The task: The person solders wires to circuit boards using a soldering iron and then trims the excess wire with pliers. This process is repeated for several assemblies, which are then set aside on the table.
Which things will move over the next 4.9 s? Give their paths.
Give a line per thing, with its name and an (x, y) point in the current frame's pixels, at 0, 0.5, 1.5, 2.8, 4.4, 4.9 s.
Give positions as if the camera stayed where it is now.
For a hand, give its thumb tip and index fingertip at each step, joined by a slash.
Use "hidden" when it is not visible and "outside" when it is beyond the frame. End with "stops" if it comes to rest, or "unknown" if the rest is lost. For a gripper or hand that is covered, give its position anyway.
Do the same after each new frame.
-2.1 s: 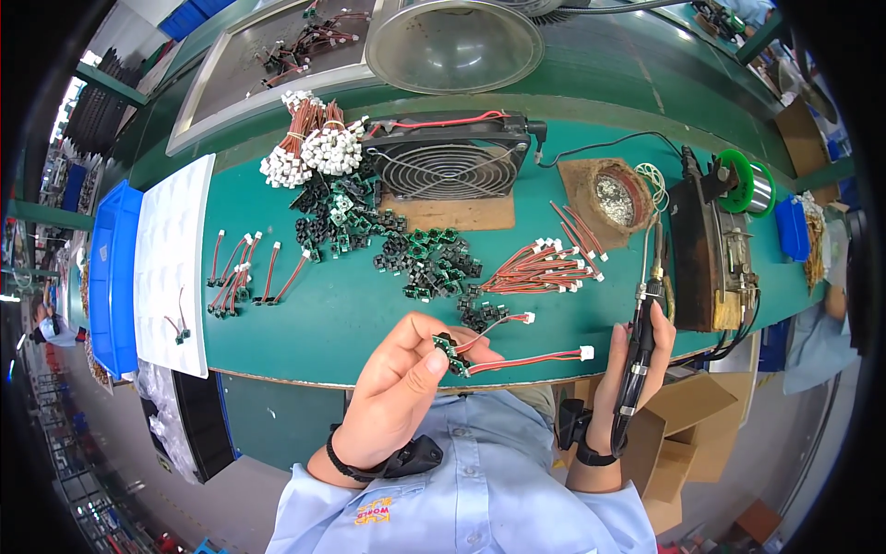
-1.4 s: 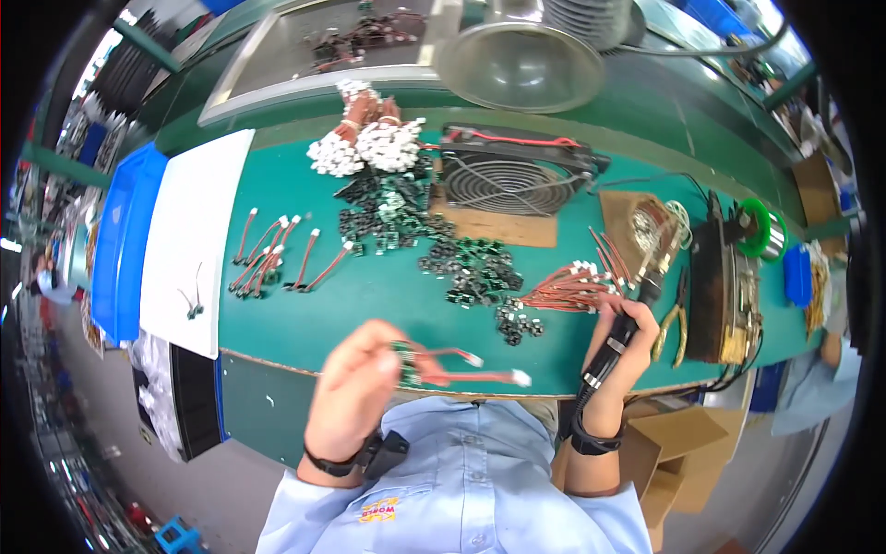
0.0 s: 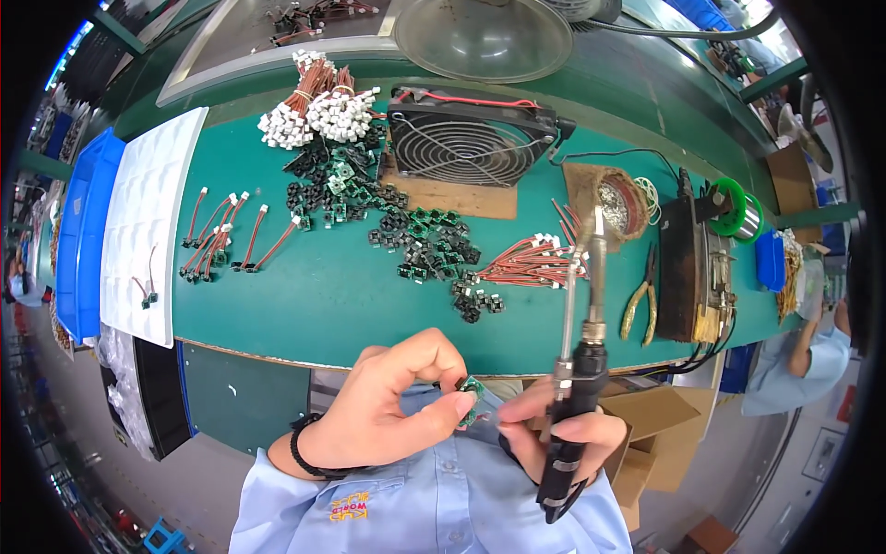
black soldering iron with solder feed tube: (588, 367) (566, 366) (657, 355) (618, 328) (559, 352) (550, 355)
small green circuit board with two attached leads: (468, 402) (483, 396) (478, 379) (372, 322) (272, 283) (272, 283)
left hand: (461, 404)/(453, 391) (479, 411)/(463, 397) (463, 365)/(467, 371) (349, 309)/(358, 306) (488, 382)/(486, 368) (497, 394)/(494, 387)
right hand: (501, 431)/(561, 421) (483, 435)/(516, 423) (577, 387)/(632, 390) (558, 347)/(601, 339) (527, 383)/(552, 378) (514, 406)/(531, 383)

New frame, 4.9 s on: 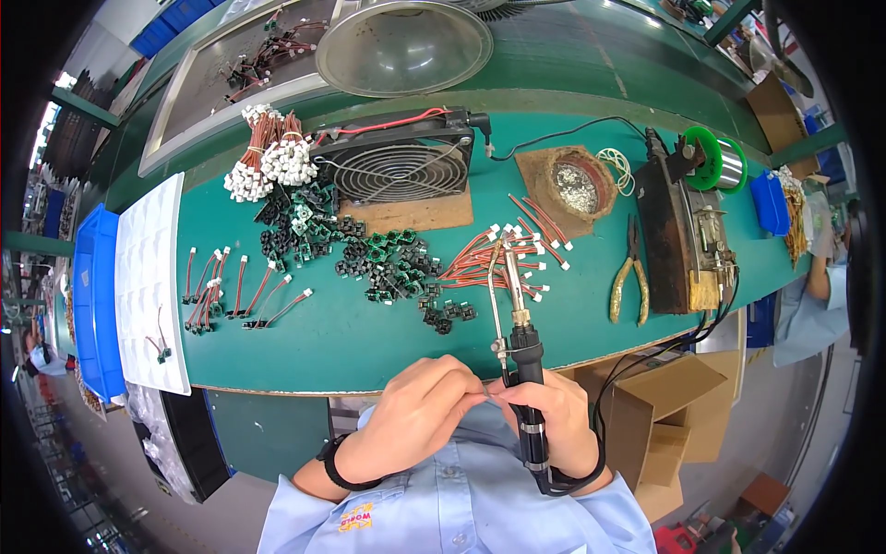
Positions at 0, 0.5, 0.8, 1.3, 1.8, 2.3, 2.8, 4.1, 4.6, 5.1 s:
black soldering iron with solder feed tube: (526, 352) (570, 325) (566, 319) (550, 328) (555, 332) (535, 339) (524, 342) (524, 342) (520, 342) (513, 336)
small green circuit board with black sockets: hidden hidden (431, 350) (466, 436) (458, 435) (463, 401) stops
red and black lead with white connector: (490, 391) (529, 365) (528, 373) (515, 398) (513, 402) (499, 417) (489, 419) (499, 419) stops
left hand: (479, 398)/(472, 392) (450, 324)/(429, 304) (431, 362)/(429, 337) (462, 444)/(478, 418) (458, 445)/(463, 416) (451, 402)/(464, 374) (439, 399)/(451, 375) (444, 396)/(452, 370) (445, 395)/(452, 371) (450, 398)/(458, 376)
right hand: (501, 407)/(505, 384) (522, 366)/(557, 350) (517, 371)/(560, 347) (496, 402)/(548, 364) (497, 406)/(552, 369) (477, 422)/(529, 388) (470, 426)/(519, 398) (473, 425)/(525, 402) (472, 424)/(524, 401) (478, 424)/(521, 395)

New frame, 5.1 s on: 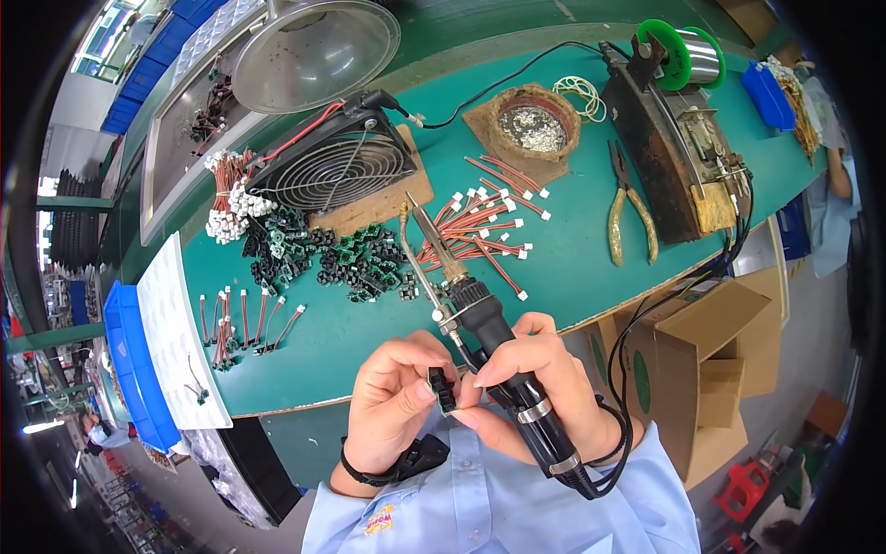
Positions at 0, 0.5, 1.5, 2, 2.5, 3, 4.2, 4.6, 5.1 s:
black soldering iron with solder feed tube: (479, 312) (478, 312) (481, 312) (483, 303) (513, 292) (621, 264) (520, 380) stops
small green circuit board with black sockets: (442, 389) (446, 389) (452, 389) (452, 381) (439, 386) (384, 362) (391, 316) stops
red and black lead with white connector: (482, 402) (487, 401) (492, 400) (493, 393) (496, 383) (458, 382) (432, 280) (434, 279) (436, 288)
left hand: (427, 389)/(434, 364) (430, 388)/(435, 363) (439, 390)/(441, 360) (443, 387)/(444, 357) (438, 394)/(432, 383) (363, 348)/(387, 352) (393, 322)/(382, 318) stops
right hand: (465, 411)/(490, 378) (467, 407)/(488, 375) (474, 407)/(486, 365) (480, 407)/(486, 362) (478, 398)/(502, 345) (587, 347)/(621, 271) (517, 428)/(522, 391) stops

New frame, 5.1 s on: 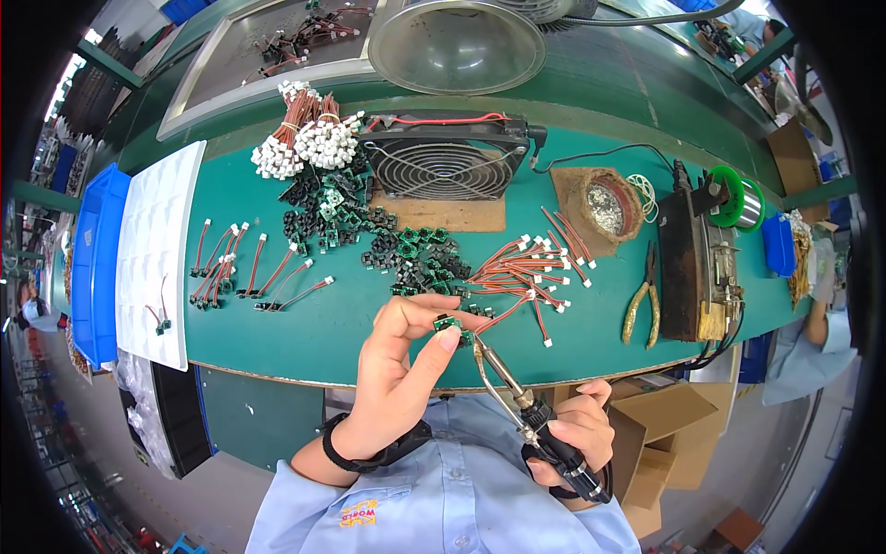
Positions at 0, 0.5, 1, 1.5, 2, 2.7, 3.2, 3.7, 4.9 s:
black soldering iron with solder feed tube: (537, 417) (537, 419) (540, 420) (542, 424) (545, 428) (633, 349) (619, 325) (562, 287) (551, 337)
small green circuit board with black sockets: (453, 328) (453, 328) (455, 331) (456, 335) (461, 341) (455, 350) (455, 387) (427, 387) (474, 407)
red and black lead with white connector: (507, 313) (509, 314) (512, 315) (512, 316) (516, 318) (527, 353) (511, 388) (476, 390) (492, 434)
left hand: (450, 334)/(443, 328) (450, 335)/(443, 332) (452, 337)/(444, 329) (454, 342)/(444, 337) (461, 348)/(448, 341) (450, 347)/(447, 348) (450, 389)/(442, 376) (427, 396)/(420, 382) (473, 408)/(482, 390)
right hand: (517, 458)/(546, 424) (516, 462)/(547, 426) (518, 463)/(552, 428) (518, 470)/(552, 433) (524, 471)/(557, 434) (604, 351)/(640, 328) (583, 332)/(602, 316) (537, 297)/(550, 278) (505, 423)/(551, 369)

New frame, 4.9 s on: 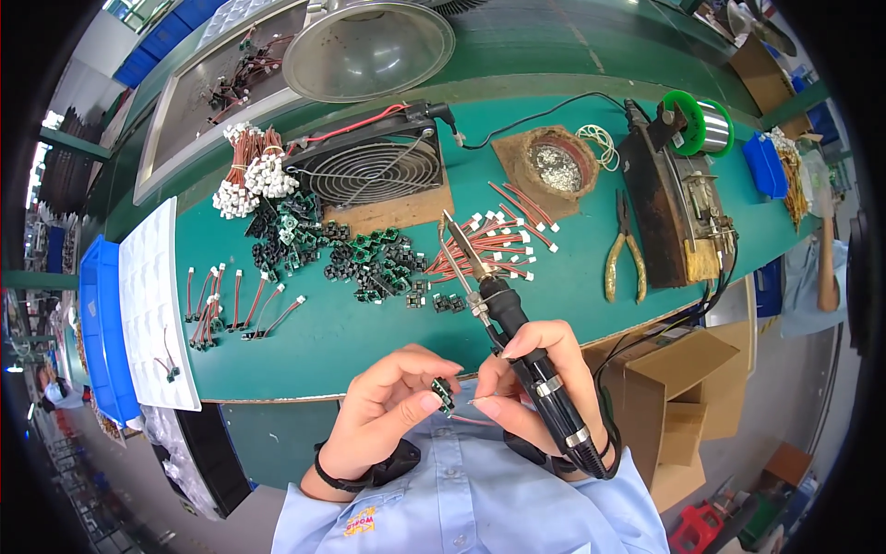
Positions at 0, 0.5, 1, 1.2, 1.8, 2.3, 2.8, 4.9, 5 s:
black soldering iron with solder feed tube: (507, 312) (488, 314) (489, 315) (492, 314) (499, 312) (499, 309) (498, 309) (508, 311) (508, 310)
small green circuit board with black sockets: (443, 396) (435, 397) (434, 393) (435, 392) (439, 390) (440, 389) (443, 390) (468, 395) (468, 395)
red and black lead with white connector: (467, 421) (452, 441) (449, 430) (449, 427) (454, 425) (455, 424) (458, 424) (489, 426) (489, 426)
red and black lead with white connector: (496, 397) (467, 402) (471, 403) (475, 401) (479, 401) (480, 399) (483, 399) (500, 397) (500, 396)
left hand: (440, 397)/(450, 378) (419, 396)/(442, 378) (421, 396)/(437, 377) (424, 395)/(437, 376) (427, 394)/(438, 374) (428, 394)/(440, 372) (431, 393)/(445, 371) (459, 397)/(472, 378) (459, 397)/(472, 378)
right hand: (478, 408)/(511, 345) (449, 410)/(484, 361) (453, 410)/(480, 367) (455, 405)/(488, 367) (460, 405)/(492, 364) (463, 403)/(491, 360) (462, 404)/(493, 361) (481, 403)/(514, 357) (481, 403)/(514, 356)

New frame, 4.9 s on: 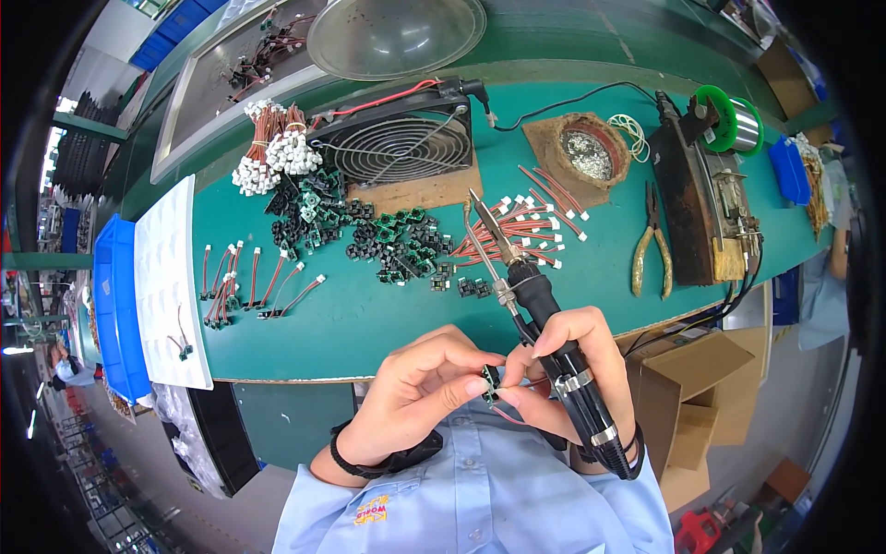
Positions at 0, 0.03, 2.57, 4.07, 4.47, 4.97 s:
black soldering iron with solder feed tube: (536, 298) (535, 297) (539, 388) (539, 395) (621, 391) (657, 368)
small green circuit board with black sockets: (490, 384) (490, 383) (445, 311) (444, 314) (442, 326) (442, 366)
red and black lead with white connector: (509, 417) (509, 416) (494, 290) (491, 284) (504, 311) (521, 374)
red and black lead with white connector: (523, 386) (523, 386) (480, 270) (479, 266) (494, 285) (517, 345)
left hand: (481, 385)/(495, 366) (481, 384)/(495, 365) (443, 316)/(435, 308) (444, 323)/(430, 317) (428, 324)/(425, 317) (421, 358)/(426, 345)
right hand: (503, 392)/(541, 345) (502, 392)/(541, 344) (530, 437)/(544, 394) (528, 441)/(546, 403) (594, 451)/(633, 396) (629, 381)/(663, 343)

